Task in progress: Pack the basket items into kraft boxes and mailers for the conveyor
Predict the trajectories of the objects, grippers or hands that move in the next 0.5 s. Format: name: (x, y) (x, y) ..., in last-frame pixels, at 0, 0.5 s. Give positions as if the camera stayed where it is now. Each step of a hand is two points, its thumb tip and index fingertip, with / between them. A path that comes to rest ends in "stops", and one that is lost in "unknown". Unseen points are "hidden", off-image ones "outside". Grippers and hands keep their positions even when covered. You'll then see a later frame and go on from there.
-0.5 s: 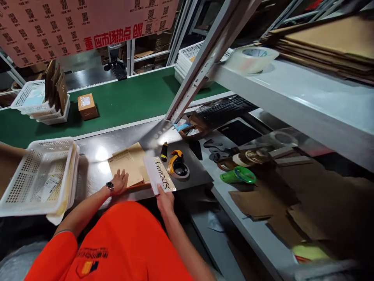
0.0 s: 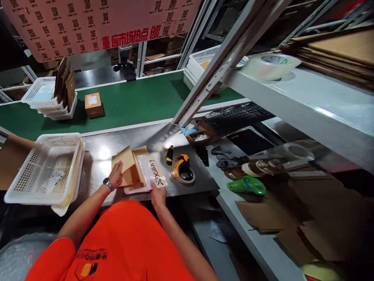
left hand: (122, 176)/(124, 162) (130, 190)/(133, 172)

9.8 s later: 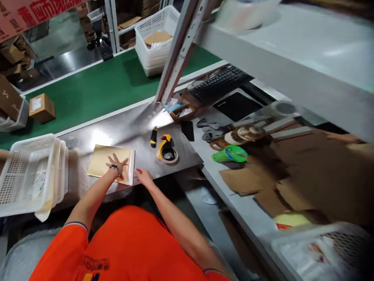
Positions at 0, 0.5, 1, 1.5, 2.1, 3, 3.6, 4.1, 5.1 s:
kraft padded mailer: (111, 164) (113, 165) (111, 164) (110, 165) (112, 166) (122, 161) (113, 165) stops
white shipping label: (39, 180) (39, 180) (39, 180) (39, 180) (39, 180) hidden hidden (117, 171) (127, 179)
left hand: (123, 181)/(125, 159) (122, 181)/(125, 162) (121, 178)/(123, 158) (125, 183)/(124, 168) (117, 189)/(118, 177) unknown

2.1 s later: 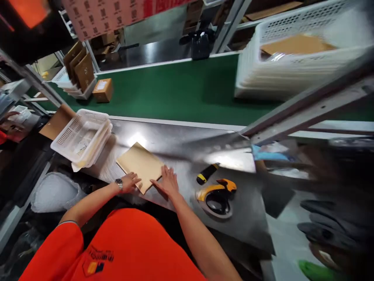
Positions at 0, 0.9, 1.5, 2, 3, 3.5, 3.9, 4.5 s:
kraft padded mailer: (140, 166) (152, 169) (143, 168) stops
white shipping label: (84, 145) hidden hidden (142, 179) (149, 194) (150, 223) (170, 233) (178, 260)
right hand: (153, 180)/(161, 168) (136, 181)/(156, 178) (139, 172)/(142, 174) (150, 203)/(149, 199) (156, 213)/(156, 210) (157, 216)/(155, 217) outside outside

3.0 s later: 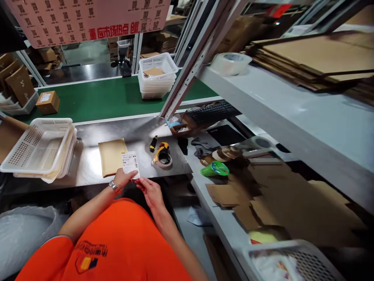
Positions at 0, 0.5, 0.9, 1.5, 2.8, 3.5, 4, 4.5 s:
white shipping label: (130, 165) (138, 183) (149, 180) (158, 191) (119, 165) (119, 164) (121, 170) (112, 170)
left hand: (138, 171)/(135, 172) (144, 178)/(139, 184) (140, 172)/(140, 178) (160, 184)/(154, 190) (98, 175)/(100, 175) (111, 185)/(116, 177) (100, 177)/(103, 174) (117, 192)/(116, 177)
right hand: (139, 177)/(138, 178) (140, 179)/(139, 184) (224, 213)/(209, 212) (231, 215)/(226, 215) (121, 169)/(126, 171) (122, 166)/(127, 168) (123, 168)/(126, 163) (116, 168)/(114, 164)

